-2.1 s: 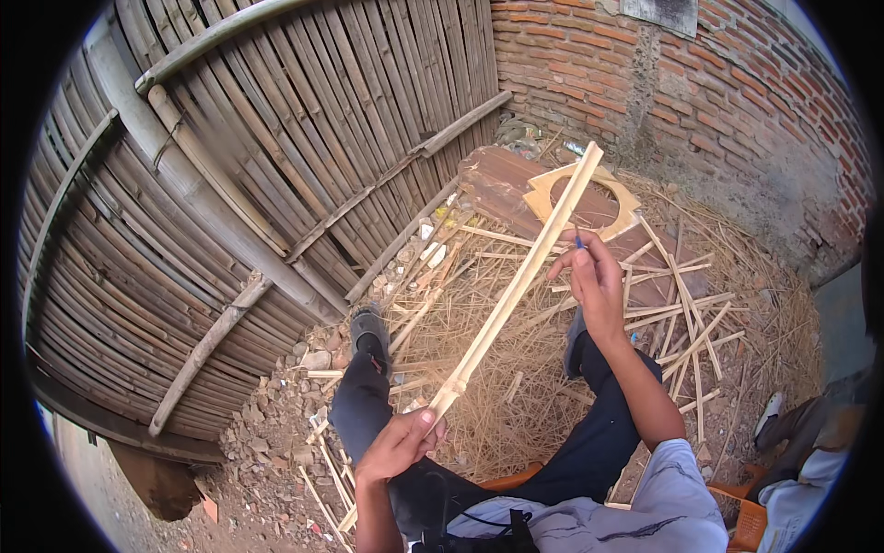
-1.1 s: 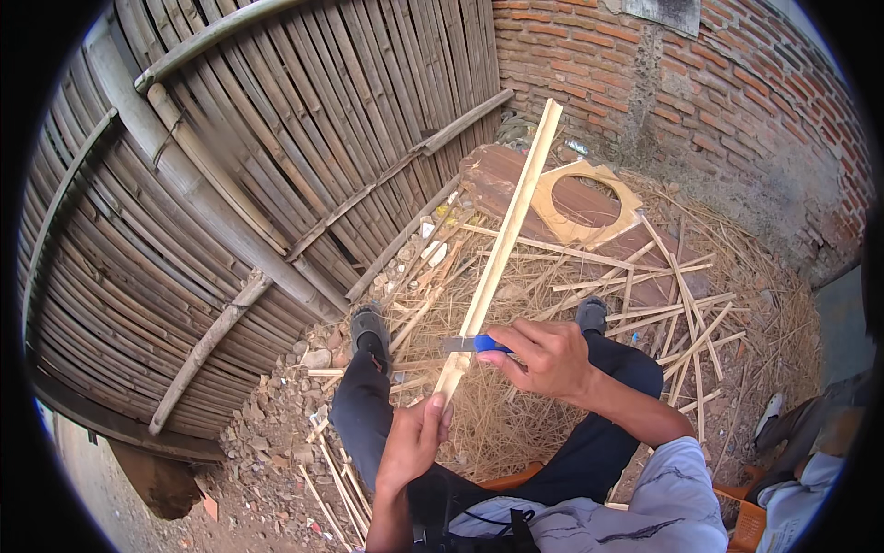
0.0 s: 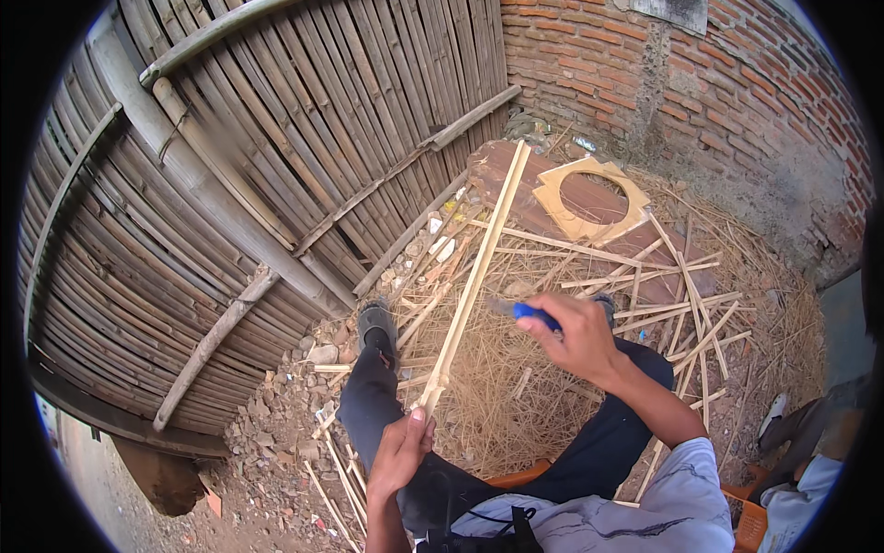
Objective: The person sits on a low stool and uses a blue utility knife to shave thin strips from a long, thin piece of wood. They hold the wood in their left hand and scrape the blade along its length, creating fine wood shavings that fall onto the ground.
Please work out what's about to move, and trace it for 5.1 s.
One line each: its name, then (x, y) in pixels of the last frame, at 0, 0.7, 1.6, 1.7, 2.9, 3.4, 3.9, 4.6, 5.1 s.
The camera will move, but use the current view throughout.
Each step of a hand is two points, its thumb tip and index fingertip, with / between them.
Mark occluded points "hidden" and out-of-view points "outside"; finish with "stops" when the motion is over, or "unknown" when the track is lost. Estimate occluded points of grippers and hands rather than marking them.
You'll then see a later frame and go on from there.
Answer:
long thin bamboo strip: (467, 297) (511, 283) (501, 314) (499, 313) (509, 300) (511, 333) (502, 293) (513, 289) (433, 332)
blue utility knife: (526, 312) (494, 369) (574, 248) (571, 244) (508, 352) (652, 182) (496, 357) (499, 358) (618, 198)
left hand: (415, 408)/(432, 436) (460, 409)/(466, 394) (441, 436)/(453, 429) (440, 436)/(451, 429) (460, 417)/(456, 399) (437, 444)/(444, 437) (445, 406)/(473, 427) (449, 411)/(468, 438) (392, 428)/(413, 453)
right hand: (519, 326)/(527, 310) (491, 384)/(501, 361) (569, 248)/(578, 237) (571, 242)/(579, 232) (501, 370)/(512, 348) (634, 179)/(636, 179) (492, 370)/(501, 351) (496, 372)/(506, 352) (602, 201)/(615, 204)

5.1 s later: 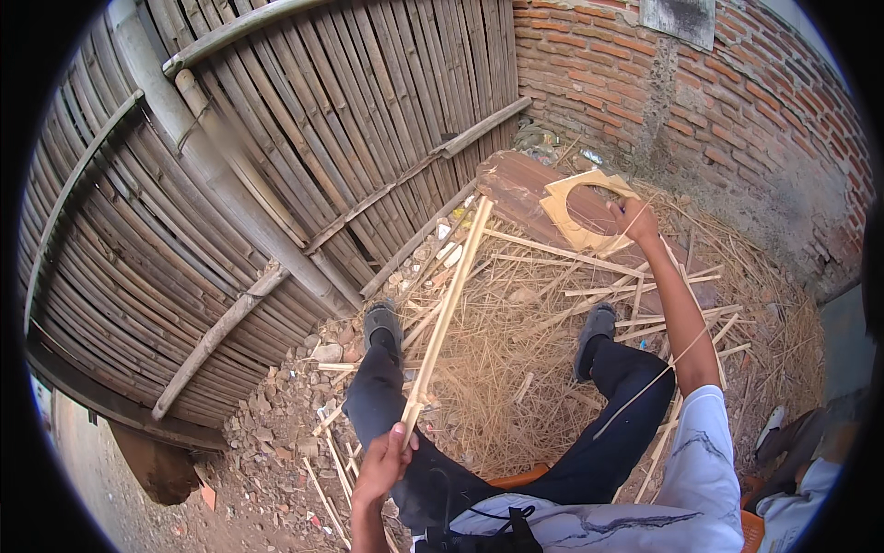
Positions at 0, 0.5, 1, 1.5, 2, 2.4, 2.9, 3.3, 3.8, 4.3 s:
long thin bamboo strip: (439, 332) (411, 323) (476, 307) (490, 312) (506, 311) (510, 311) (491, 286) (485, 278) (483, 291) (483, 310)
blue utility knife: (620, 209) (538, 287) (547, 261) (543, 265) (554, 270) (557, 268) (483, 358) (480, 354) (489, 339) (532, 275)
left hand: (396, 424)/(415, 450) (387, 409)/(416, 428) (429, 406)/(448, 433) (450, 380)/(465, 386) (478, 385)/(477, 377) (476, 396)/(476, 385) (458, 378)/(466, 366) (457, 369)/(468, 367) (457, 375)/(453, 358) (454, 391)/(455, 376)
right hand: (605, 212)/(617, 215) (537, 302)/(539, 287) (522, 265)/(506, 251) (512, 280)/(508, 277) (524, 286)/(516, 268) (524, 288)/(516, 269) (483, 370)/(488, 344) (480, 369)/(482, 343) (489, 356)/(493, 329) (518, 294)/(526, 274)

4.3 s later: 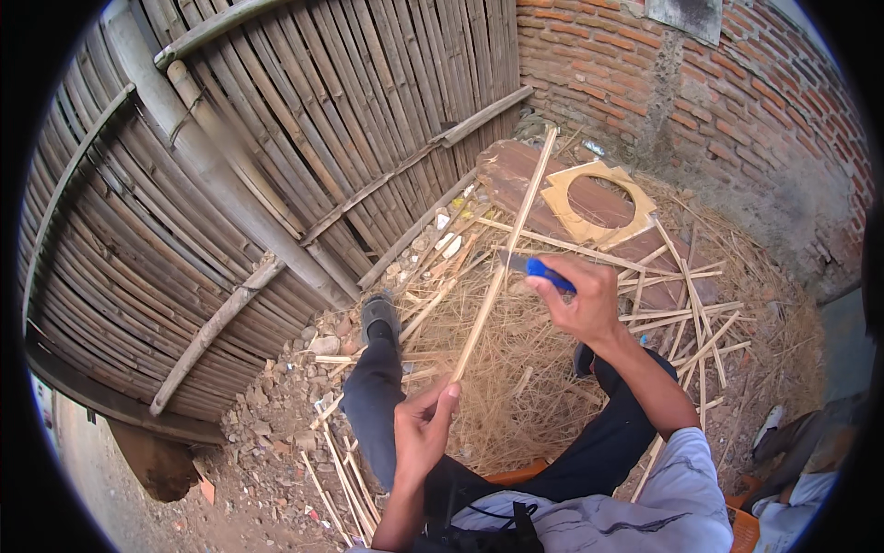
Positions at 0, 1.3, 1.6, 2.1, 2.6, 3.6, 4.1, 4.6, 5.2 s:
long thin bamboo strip: (486, 304) (487, 273) (492, 270) (491, 274) (492, 330) (491, 272) (492, 274) (489, 302) (485, 278)
blue utility knife: (539, 270) (483, 347) (488, 345) (494, 334) (590, 209) (486, 345) (489, 341) (585, 235) (485, 348)
left hand: (455, 388)/(456, 372) (462, 369)/(464, 352) (467, 370)/(460, 350) (466, 372)/(457, 352) (454, 414)/(450, 396) (470, 366)/(463, 345) (466, 371)/(456, 348) (454, 400)/(448, 380) (470, 381)/(453, 355)
right hand: (524, 290)/(532, 269) (482, 363)/(489, 337) (488, 359)/(493, 333) (492, 348)/(499, 325) (587, 209)/(590, 205) (486, 359)/(492, 336) (487, 358)/(498, 333) (572, 240)/(576, 236) (482, 363)/(493, 340)

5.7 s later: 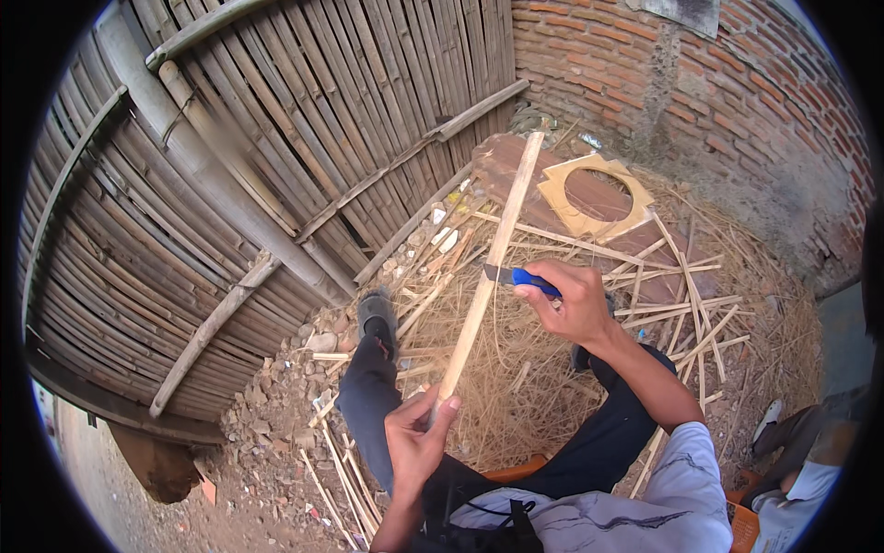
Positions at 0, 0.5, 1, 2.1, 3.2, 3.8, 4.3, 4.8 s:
long thin bamboo strip: (477, 307) (441, 339) (466, 284) (482, 275) (453, 343) (465, 290) (473, 286) (471, 297)
blue utility knife: (522, 278) (593, 195) (477, 331) (484, 333) (615, 183) (475, 336) (478, 330) (481, 326)
left hand: (455, 400)/(445, 379) (411, 409)/(421, 407) (436, 367)/(464, 370) (458, 383)/(449, 356) (424, 413)/(431, 406) (431, 372)/(468, 380) (442, 372)/(466, 379) (436, 385)/(456, 393)
right hand: (517, 283)/(527, 266) (582, 194)/(586, 196) (477, 346)/(481, 325) (484, 349)/(487, 322) (604, 184)/(606, 186) (474, 350)/(480, 327) (476, 348)/(483, 322) (482, 339)/(488, 317)

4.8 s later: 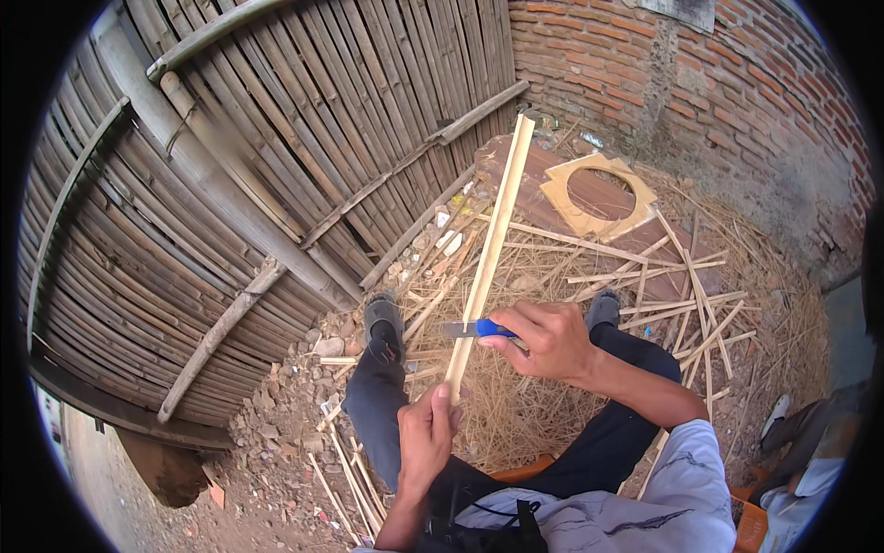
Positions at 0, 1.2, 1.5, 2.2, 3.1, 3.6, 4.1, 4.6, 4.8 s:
long thin bamboo strip: (475, 299) (468, 288) (478, 281) (476, 288) (428, 350) (459, 322) (463, 324) (490, 299) (486, 287)
blue utility knife: (485, 328) (483, 336) (479, 345) (486, 329) (575, 234) (472, 350) (529, 301) (497, 336) (498, 333)
left hand: (442, 386)/(462, 394) (446, 383)/(462, 382) (456, 378)/(463, 375) (454, 384)/(459, 387) (428, 387)/(413, 394) (475, 337)/(456, 339) (481, 332)/(455, 334) (484, 362)/(463, 352) (476, 361)/(460, 343)
right hand: (486, 340)/(492, 318) (481, 352)/(489, 331) (478, 362)/(486, 337) (489, 333)/(500, 312) (561, 245)/(575, 239) (462, 381)/(467, 359) (506, 310)/(505, 299) (497, 352)/(504, 329) (496, 346)/(502, 325)

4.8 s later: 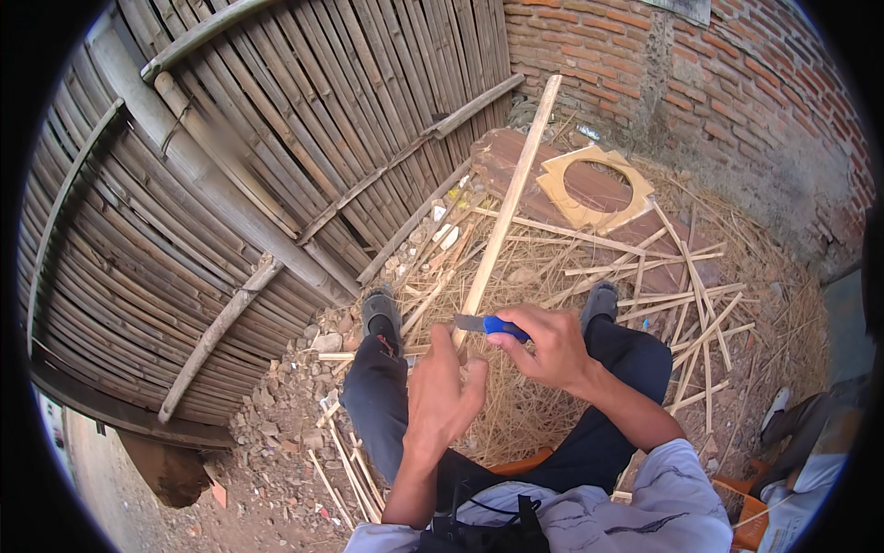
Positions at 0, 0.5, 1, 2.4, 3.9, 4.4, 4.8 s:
long thin bamboo strip: (481, 279) (484, 290) (496, 284) (495, 306) (453, 348) (481, 318) (492, 308)
blue utility knife: (493, 325) (498, 320) (493, 338) (550, 271) (602, 171) (495, 352) (485, 363)
left hand: (472, 353)/(456, 335) (472, 348)/(457, 326) (493, 350)/(466, 350) (464, 372)/(470, 385) (421, 418)/(431, 431) (446, 385)/(469, 406) (463, 375)/(473, 394)
right hand: (491, 338)/(498, 317) (496, 333)/(503, 311) (493, 351)/(496, 328) (537, 284)/(547, 266) (596, 170)/(598, 173) (489, 363)/(497, 344) (483, 373)/(489, 354)

